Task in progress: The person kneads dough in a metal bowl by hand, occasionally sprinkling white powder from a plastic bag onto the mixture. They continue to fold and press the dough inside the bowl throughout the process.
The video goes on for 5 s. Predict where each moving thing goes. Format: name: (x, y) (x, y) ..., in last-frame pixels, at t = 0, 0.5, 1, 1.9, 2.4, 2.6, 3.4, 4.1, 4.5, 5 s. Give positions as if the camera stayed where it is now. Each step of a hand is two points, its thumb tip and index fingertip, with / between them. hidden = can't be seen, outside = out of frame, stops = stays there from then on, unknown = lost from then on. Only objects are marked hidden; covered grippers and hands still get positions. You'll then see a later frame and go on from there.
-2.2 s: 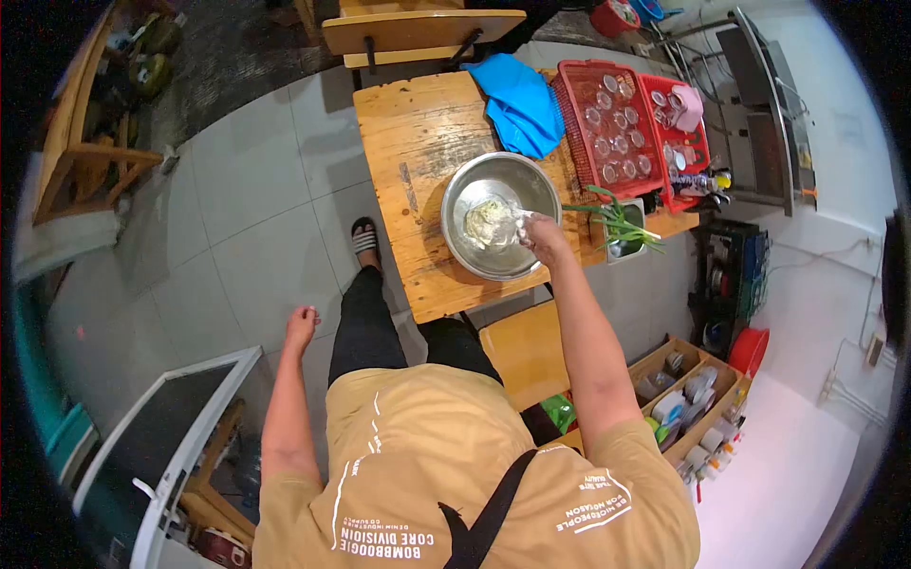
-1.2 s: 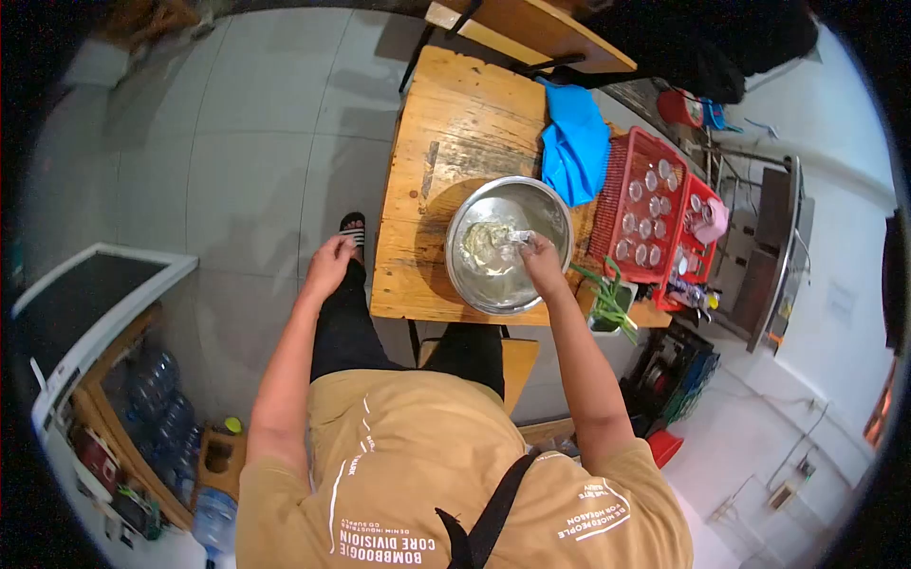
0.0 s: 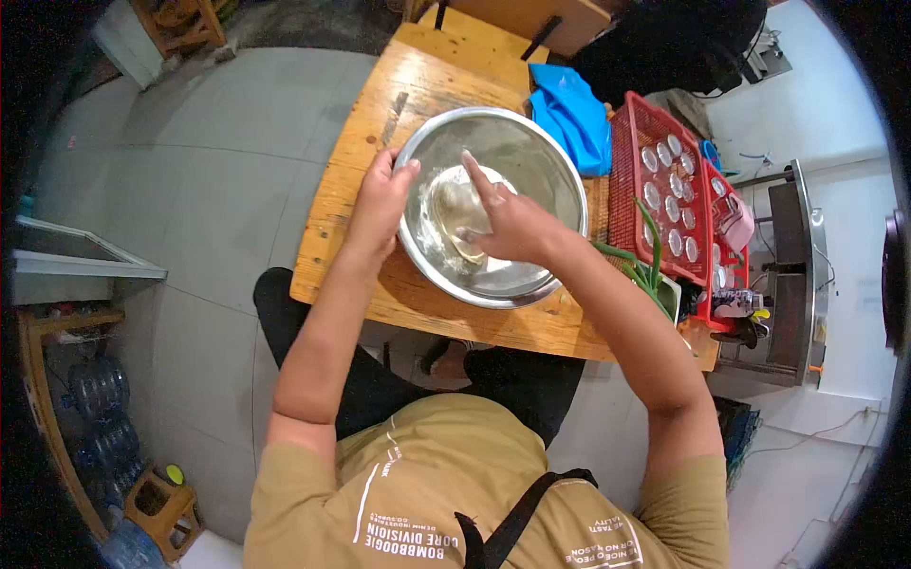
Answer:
stainless steel mixing bowl: (490, 208) (482, 215) (482, 218) (486, 220) (490, 224) (490, 225) (481, 209) (478, 228) stops
lump of pale dough: (464, 220) (449, 229) (445, 248) (457, 218) (457, 264) (450, 261) (473, 256) (487, 215) (439, 222) (454, 245)
left hand: (418, 155)/(421, 147) (395, 182)/(392, 173) (396, 178)/(394, 171) (403, 172)/(400, 168) (407, 181)/(403, 174) (409, 183)/(404, 177) (404, 218)/(388, 199) (440, 298)/(388, 263) (386, 192)/(383, 172) (385, 210)/(377, 192)
right hand: (471, 219)/(479, 166) (430, 228)/(419, 197) (476, 269)/(447, 251) (465, 177)/(487, 168) (457, 274)/(460, 203) (451, 271)/(453, 226) (478, 254)/(502, 226) (479, 195)/(513, 189) (445, 217)/(442, 183) (435, 270)/(476, 207)

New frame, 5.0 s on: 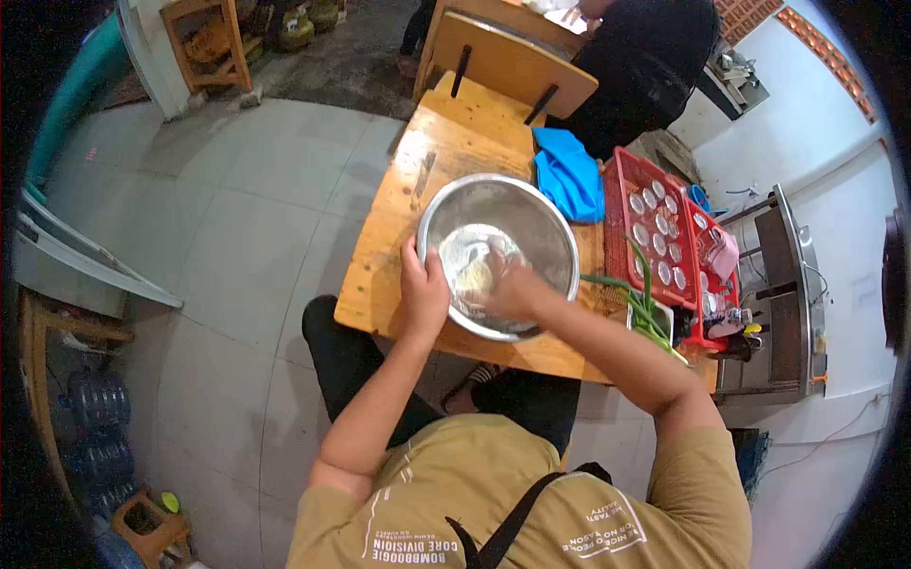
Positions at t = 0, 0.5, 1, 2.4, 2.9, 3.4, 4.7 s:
stainless steel mixing bowl: (498, 257) (498, 258) (504, 280) (502, 264) stops
lump of pale dough: (478, 279) (473, 263) (473, 290) (473, 264) (466, 262) (460, 266) (479, 272)
left hand: (431, 243)/(422, 229) (430, 256)/(413, 239) (431, 212)/(426, 210) (481, 156)/(497, 177) (485, 155)/(501, 180) (478, 149)/(491, 182) (475, 150)/(490, 182)
right hand: (466, 297)/(496, 247) (471, 238)/(487, 228) (478, 302)/(462, 267) (494, 291)/(474, 246) (459, 283)/(454, 250) (468, 289)/(451, 248) (484, 294)/(473, 248)

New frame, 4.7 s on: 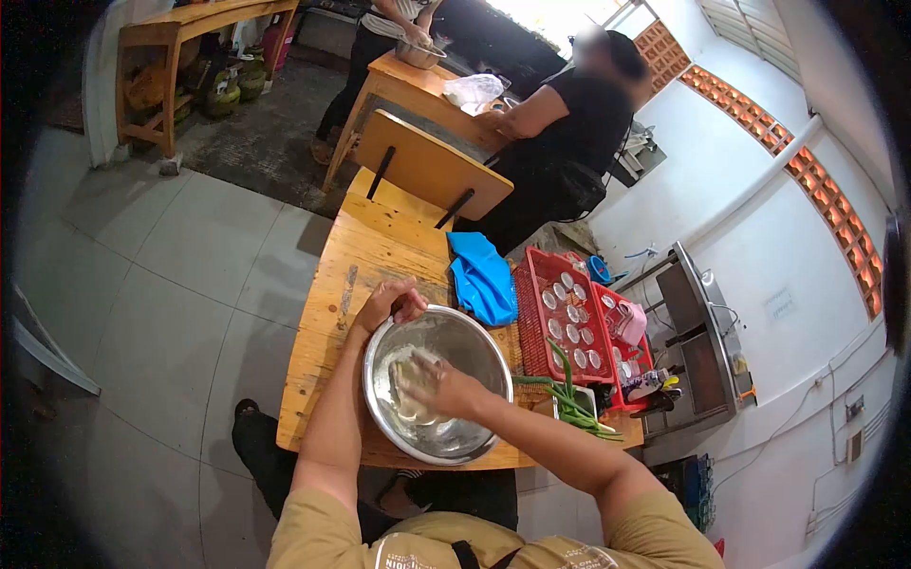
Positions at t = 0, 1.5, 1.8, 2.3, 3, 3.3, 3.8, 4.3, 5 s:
lump of pale dough: (410, 387) (400, 391) (397, 385) (409, 382) (421, 373) (427, 386) (403, 392) (398, 378) (433, 402)
right hand: (417, 407)/(402, 364) (399, 400)/(413, 361) (391, 375)/(407, 355) (417, 397)/(427, 344) (424, 366)/(423, 341) (439, 400)/(444, 369) (389, 390)/(386, 359) (386, 374)/(390, 352) (438, 401)/(456, 363)

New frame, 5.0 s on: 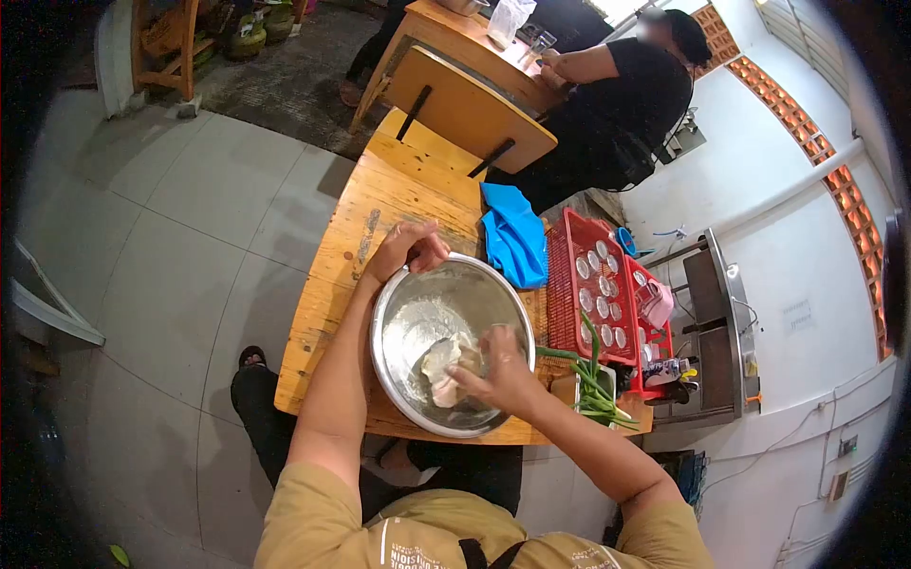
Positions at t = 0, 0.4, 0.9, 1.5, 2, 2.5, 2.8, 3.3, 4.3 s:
stainless steel mixing bowl: (453, 344) (454, 343) (453, 343) (455, 338) (453, 338) (453, 338) (456, 339) (459, 348) (478, 420)
lump of pale dough: (450, 370) (428, 359) (447, 347) (414, 353) (424, 345) (433, 353) (427, 366) (418, 382) (424, 382)
left hand: (429, 217)/(443, 253) (427, 216)/(441, 253) (428, 218)/(438, 255) (423, 212)/(438, 249) (424, 213)/(437, 251) (430, 218)/(440, 254) (431, 219)/(441, 255) (430, 225)/(438, 263) (396, 373)/(412, 393)
right hand: (455, 370)/(480, 328) (425, 380)/(441, 322) (441, 340)/(454, 320) (402, 359)/(429, 309) (416, 314)/(440, 304) (453, 349)/(467, 338) (422, 346)/(458, 319) (418, 390)/(437, 362) (411, 392)/(436, 351)

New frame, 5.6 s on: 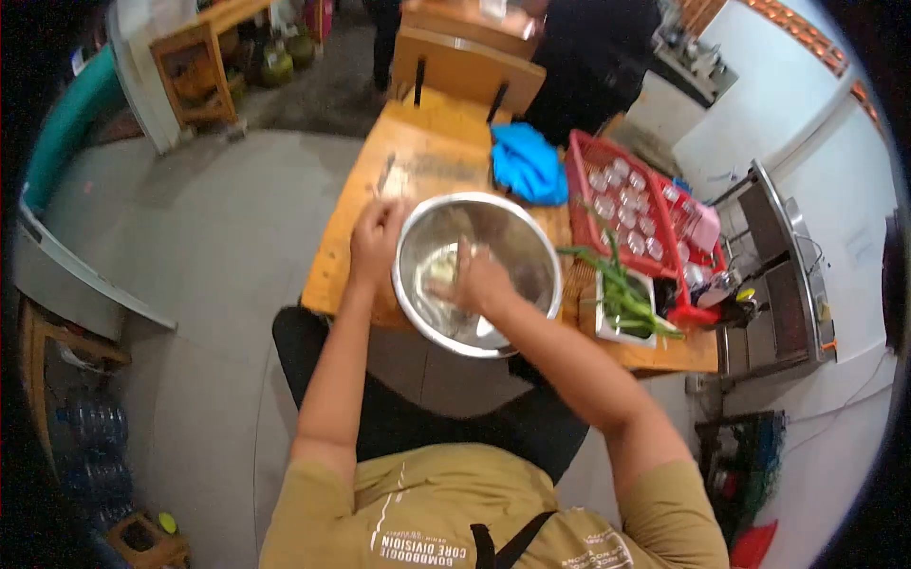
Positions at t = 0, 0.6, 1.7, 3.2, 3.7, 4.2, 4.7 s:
stainless steel mixing bowl: (477, 273) (466, 256) (466, 252) (472, 249) (473, 245) (472, 245) (463, 243)
lump of pale dough: (443, 273) (459, 245) (437, 238) (453, 282) (445, 274) (452, 262) (449, 264)
left hand: (401, 202)/(403, 203) (427, 196)/(433, 201) (426, 195)/(434, 198) (429, 197)/(431, 196) (427, 196)/(432, 193) stops
right hand: (427, 287)/(466, 232) (456, 235)/(465, 216) (439, 232)/(456, 223) (456, 295)/(451, 261) (432, 259)/(450, 242) (460, 254)/(488, 233) (443, 265)/(434, 233)

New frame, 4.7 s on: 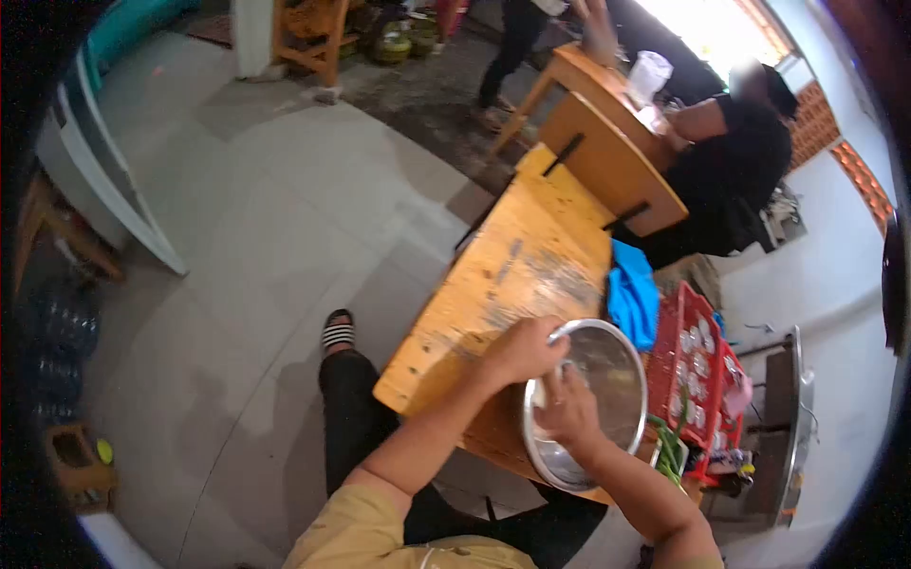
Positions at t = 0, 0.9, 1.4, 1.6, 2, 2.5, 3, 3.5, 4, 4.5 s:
lump of pale dough: (548, 403) (557, 423) (545, 402) (547, 413) (541, 410) (536, 408) (534, 417) (537, 419) stops
left hand: (566, 334)/(563, 326) (561, 329)/(560, 316) (560, 330)/(558, 318) (562, 329)/(562, 322) (584, 327)/(574, 301) (645, 316)/(603, 310) (634, 333)/(598, 315) (633, 334)/(598, 313) (626, 327)/(596, 307) (623, 322)/(592, 306)
right hand: (540, 399)/(546, 365) (571, 429)/(596, 392) (534, 395)/(557, 380) (541, 388)/(563, 382) (540, 391)/(556, 376) (533, 396)/(549, 377) (531, 405)/(545, 382) (534, 408)/(546, 381) (540, 418)/(550, 386) (533, 415)/(552, 388)

